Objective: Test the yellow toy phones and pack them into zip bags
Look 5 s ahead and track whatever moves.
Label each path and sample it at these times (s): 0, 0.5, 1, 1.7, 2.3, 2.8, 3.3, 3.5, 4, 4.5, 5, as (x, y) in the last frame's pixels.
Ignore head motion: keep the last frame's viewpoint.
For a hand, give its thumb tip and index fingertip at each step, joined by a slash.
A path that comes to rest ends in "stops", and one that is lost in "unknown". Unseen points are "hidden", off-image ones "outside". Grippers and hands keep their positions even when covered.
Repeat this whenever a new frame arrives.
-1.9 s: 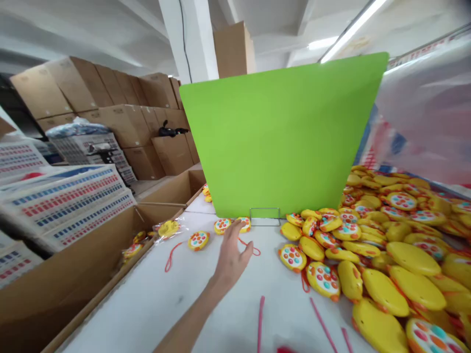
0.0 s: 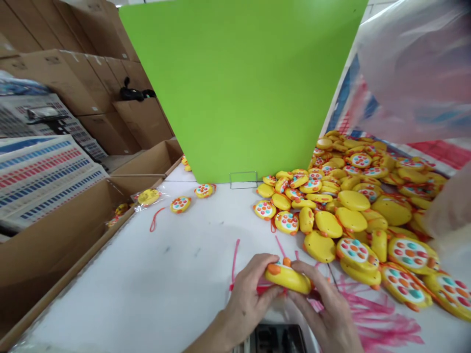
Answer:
yellow toy phone: (288, 277) (293, 252) (304, 265) (282, 283) (286, 297) (289, 330) (283, 351) (284, 352) (287, 346) (286, 343) (298, 332)
clear zip bag: hidden hidden hidden (278, 342) (274, 338) (284, 334) (281, 346) (282, 347) (287, 346) (287, 342) (294, 336)
left hand: (282, 287)/(280, 261) (267, 278)/(268, 280) (274, 302)/(280, 305) (286, 318)/(288, 320) (263, 290)/(267, 298) (267, 290)/(267, 297) (268, 292)/(274, 304) (269, 297)/(277, 307) (262, 292)/(264, 299) (257, 296)/(258, 296) (255, 282)/(252, 266)
right hand: (292, 290)/(291, 270) (305, 250)/(302, 243) (316, 269)/(313, 258) (292, 298)/(290, 273) (298, 301)/(289, 276) (293, 305)/(294, 316) (274, 290)/(271, 295) (268, 289)/(265, 298) (388, 305)/(391, 308) (303, 300)/(305, 304) (309, 296)/(309, 302)

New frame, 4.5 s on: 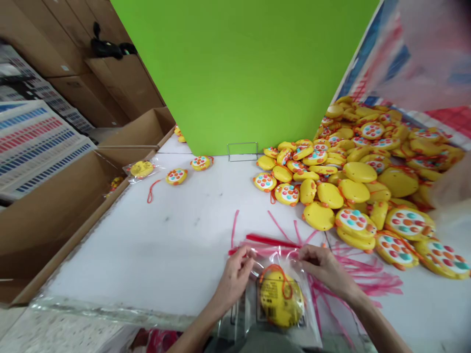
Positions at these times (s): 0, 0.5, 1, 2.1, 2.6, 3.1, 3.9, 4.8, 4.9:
yellow toy phone: (280, 297) (292, 289) (292, 288) (121, 217) hidden hidden hidden hidden hidden
yellow toy phone: (177, 176) (177, 176) (177, 176) (177, 176) (175, 180) (209, 200) (293, 243) (303, 264) (304, 267)
clear zip bag: (282, 297) (288, 292) (290, 286) (114, 220) hidden hidden hidden hidden hidden
left hand: (255, 260)/(256, 260) (253, 249)/(250, 235) (269, 250)/(271, 253) (88, 242)/(81, 241) (180, 183)/(175, 174) (207, 208)/(211, 195) (274, 278)/(277, 278) (273, 283)/(276, 280) (271, 280)/(275, 281)
right hand: (298, 264)/(300, 267) (305, 260)/(303, 265) (308, 258)/(304, 253) unknown

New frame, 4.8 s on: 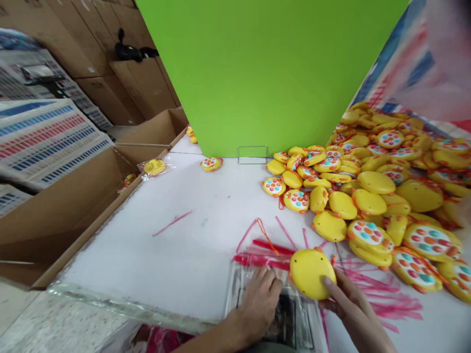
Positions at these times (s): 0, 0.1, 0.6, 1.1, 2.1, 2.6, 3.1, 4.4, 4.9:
yellow toy phone: (312, 274) (313, 277) (306, 281) (292, 268) (285, 316) (285, 315) (285, 303) (51, 165) hidden
clear zip bag: (280, 309) (280, 309) (280, 312) (280, 312) (283, 313) (284, 313) (287, 304) (50, 165) hidden
left hand: (279, 290)/(282, 288) (277, 287)/(281, 289) (283, 289)/(284, 290) (282, 292)/(281, 297) (269, 265)/(271, 268) (273, 271)/(280, 280) (265, 263)/(266, 268) (152, 192)/(149, 181) (214, 159)/(211, 156)
right hand: (325, 274)/(319, 267) (325, 280)/(321, 267) (321, 285)/(312, 266) (306, 284)/(303, 257) (286, 275)/(285, 283) (286, 261)/(284, 265) (376, 283)/(370, 276) unknown

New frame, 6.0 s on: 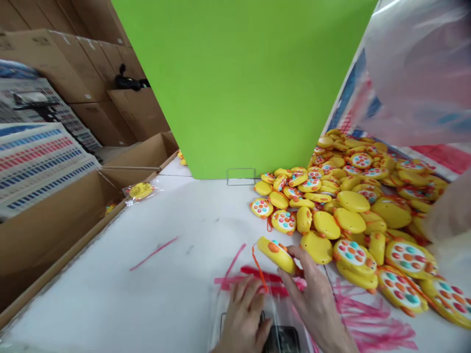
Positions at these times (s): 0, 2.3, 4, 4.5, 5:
yellow toy phone: (277, 255) (273, 296) (272, 303) stops
small dark hand tool: hidden (330, 293) (287, 294) stops
left hand: (266, 318)/(267, 296) (272, 300)/(270, 278) (270, 307)/(269, 281) (271, 310)/(274, 282) (271, 312)/(274, 283)
right hand: (285, 269)/(286, 252) (327, 309)/(323, 296) (282, 292)/(289, 302) stops

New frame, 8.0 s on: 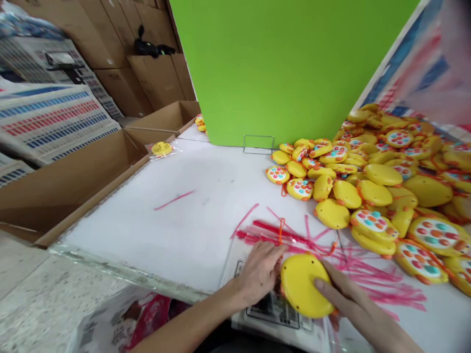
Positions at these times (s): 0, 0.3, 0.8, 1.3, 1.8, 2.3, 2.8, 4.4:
yellow toy phone: (307, 285) (307, 245) (292, 252) (295, 251) (291, 293) (290, 297) (288, 286) (106, 168)
clear zip bag: (278, 289) (279, 294) (280, 297) (283, 295) (288, 292) (288, 295) (289, 290) (105, 167)
left hand: (278, 263)/(289, 253) (289, 269)/(289, 272) (255, 243)/(257, 242) (268, 247)/(268, 244) (270, 243)/(269, 249) (273, 246)/(277, 259) (267, 245)/(268, 251) (130, 177)/(133, 179)
right hand: (317, 280)/(311, 263) (318, 254)/(312, 234) (305, 257)/(303, 235) (311, 259)/(308, 235) (291, 258)/(296, 274) (276, 243)/(272, 246) (395, 268)/(406, 278) unknown

